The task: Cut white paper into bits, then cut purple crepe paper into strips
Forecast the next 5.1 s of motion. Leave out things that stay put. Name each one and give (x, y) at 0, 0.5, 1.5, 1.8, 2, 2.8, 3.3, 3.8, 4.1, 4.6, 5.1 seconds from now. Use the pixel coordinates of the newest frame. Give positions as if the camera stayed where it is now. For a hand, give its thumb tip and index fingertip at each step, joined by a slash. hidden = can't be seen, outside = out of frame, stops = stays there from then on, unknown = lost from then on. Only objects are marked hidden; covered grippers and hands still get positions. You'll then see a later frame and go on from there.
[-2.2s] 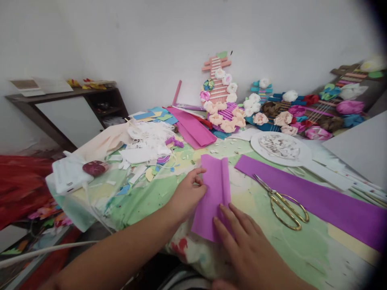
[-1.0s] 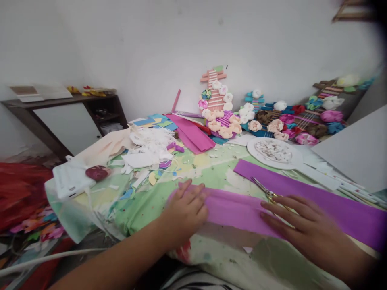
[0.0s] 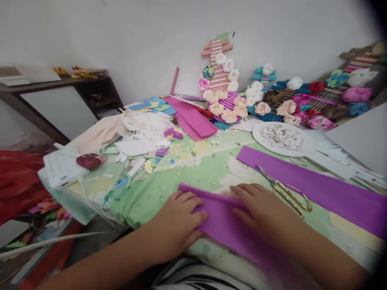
short purple crepe paper sheet: (224, 222) (227, 227) (234, 233) (233, 237) (230, 231) (217, 219) stops
gold-handled scissors: (279, 187) (279, 187) (295, 189) (342, 242) (337, 256) (320, 246) (325, 250) (328, 255) (327, 253) (332, 262) (335, 256)
left hand: (204, 232)/(210, 216) (220, 200)/(219, 185) (242, 211)/(236, 214) (263, 222)/(258, 220) (273, 223)/(266, 222) (291, 264)/(281, 227) (298, 282)/(287, 239) outside/(290, 251) outside/(289, 252) (288, 285)/(281, 256) (270, 233)/(262, 233)
right hand: (238, 209)/(230, 193) (237, 201)/(240, 209) (297, 197)/(308, 206) (336, 258)/(341, 245) (338, 286)/(343, 267) (322, 256)/(328, 253) (332, 262)/(337, 256) (336, 268)/(333, 260) (336, 267)/(329, 256) (338, 279)/(336, 268) (339, 278)/(341, 259)

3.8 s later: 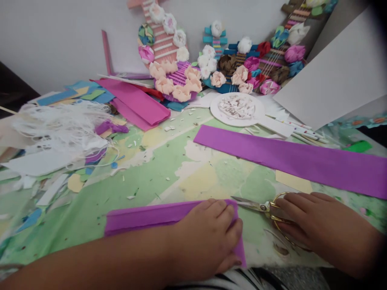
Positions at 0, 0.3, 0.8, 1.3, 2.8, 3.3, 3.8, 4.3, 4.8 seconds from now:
short purple crepe paper sheet: (171, 221) (170, 220) (171, 220) (170, 218) (187, 218) (193, 215) (191, 215) (189, 217) (191, 210)
gold-handled scissors: (273, 211) (272, 210) (276, 216) (278, 210) hidden hidden hidden (273, 179) (271, 172)
left hand: (243, 265)/(242, 223) (242, 266)/(241, 224) (237, 261)/(235, 230) (222, 215)/(218, 214) (225, 179)/(224, 179) (227, 176)/(226, 181) (229, 177)/(228, 180) (230, 180)/(227, 183) (227, 173)/(220, 169)
right hand: (278, 220)/(276, 213) (278, 220)/(274, 210) (279, 230)/(279, 219) (280, 229)/(283, 210) unknown

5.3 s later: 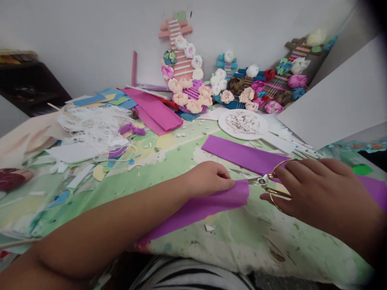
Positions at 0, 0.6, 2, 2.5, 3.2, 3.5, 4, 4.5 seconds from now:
short purple crepe paper sheet: (197, 209) (201, 212) (201, 212) (199, 210) (195, 211) (196, 212) (191, 204) (188, 205)
gold-handled scissors: (268, 184) (269, 188) (264, 185) (265, 185) (263, 185) (263, 184) (263, 188) (255, 185)
left hand: (234, 184)/(232, 188) (240, 187)/(236, 191) (238, 184)/(232, 190) (238, 179)/(227, 181) (216, 184)/(213, 186) (216, 193)/(215, 176) (203, 177)/(201, 181) (200, 175)/(199, 180)
right hand: (273, 191)/(276, 177) (272, 193)/(276, 179) (268, 191)/(272, 179) (272, 191)/(274, 181) (269, 192)/(273, 186) (263, 191)/(269, 185) (259, 196)/(268, 191) (248, 193)/(264, 191)

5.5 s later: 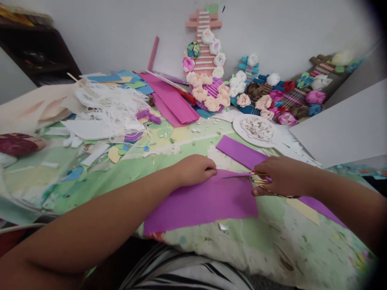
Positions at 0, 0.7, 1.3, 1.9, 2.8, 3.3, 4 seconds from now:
short purple crepe paper sheet: (201, 200) (199, 198) (200, 199) (200, 199) (203, 195) (199, 182) (234, 184)
gold-handled scissors: (260, 179) (252, 175) (253, 180) (254, 179) (280, 169) (275, 157) (290, 154)
left hand: (217, 172)/(214, 176) (215, 171)/(213, 176) (216, 171)/(213, 176) (215, 170)/(212, 174) (213, 164)/(210, 170) (211, 139)/(214, 139) (228, 165)/(224, 170)
right hand: (255, 191)/(266, 183) (249, 189)/(263, 180) (248, 192)/(262, 185) (249, 189)/(263, 186) (271, 172)/(275, 184) (256, 157)/(257, 168) (262, 155)/(269, 157)

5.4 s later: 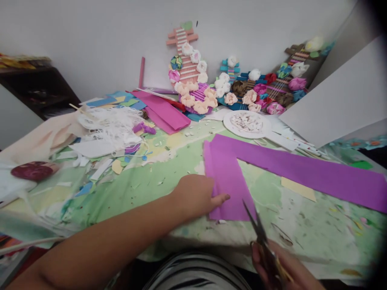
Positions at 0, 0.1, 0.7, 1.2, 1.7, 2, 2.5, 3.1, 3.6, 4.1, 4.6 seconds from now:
short purple crepe paper sheet: (227, 179) (227, 180) (230, 182) (229, 188) (225, 186) (225, 185) (219, 185) stops
gold-handled scissors: hidden hidden hidden (237, 279) (238, 285) (234, 268) (221, 255) (225, 258) (226, 256) (221, 253) (214, 257)
left hand: (228, 196)/(207, 195) (227, 194)/(206, 195) (216, 207)/(212, 201) (213, 223)/(215, 216) (210, 221)/(212, 220) (210, 216)/(210, 215) (205, 221)/(209, 219) (207, 223)/(215, 212) (206, 217)/(216, 204) (207, 216)/(217, 202) (208, 223)/(212, 197)

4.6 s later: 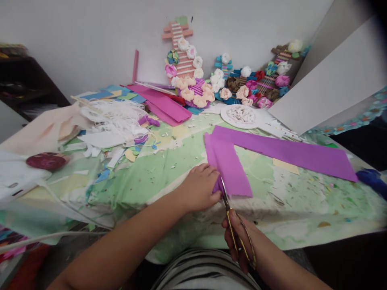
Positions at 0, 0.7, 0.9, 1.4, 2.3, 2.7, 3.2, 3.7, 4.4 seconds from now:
gold-handled scissors: (230, 214) (233, 214) (233, 215) (236, 222) (232, 225) (233, 224) (231, 220) (229, 213) (228, 210)
left hand: (221, 193)/(222, 174) (227, 204)/(226, 178) (230, 205)/(225, 178) (228, 209)/(224, 176) (222, 195)/(221, 179) (223, 198)/(221, 177) (221, 199)/(220, 174) (220, 199)/(213, 167) (219, 200)/(213, 170)
right hand: (228, 209)/(224, 229) (232, 209)/(226, 227) (231, 209)/(226, 226) (237, 219)/(233, 239) (228, 223)/(226, 246) (231, 218)/(226, 242) (229, 215)/(229, 238) (225, 211)/(226, 235) (226, 207)/(225, 230)

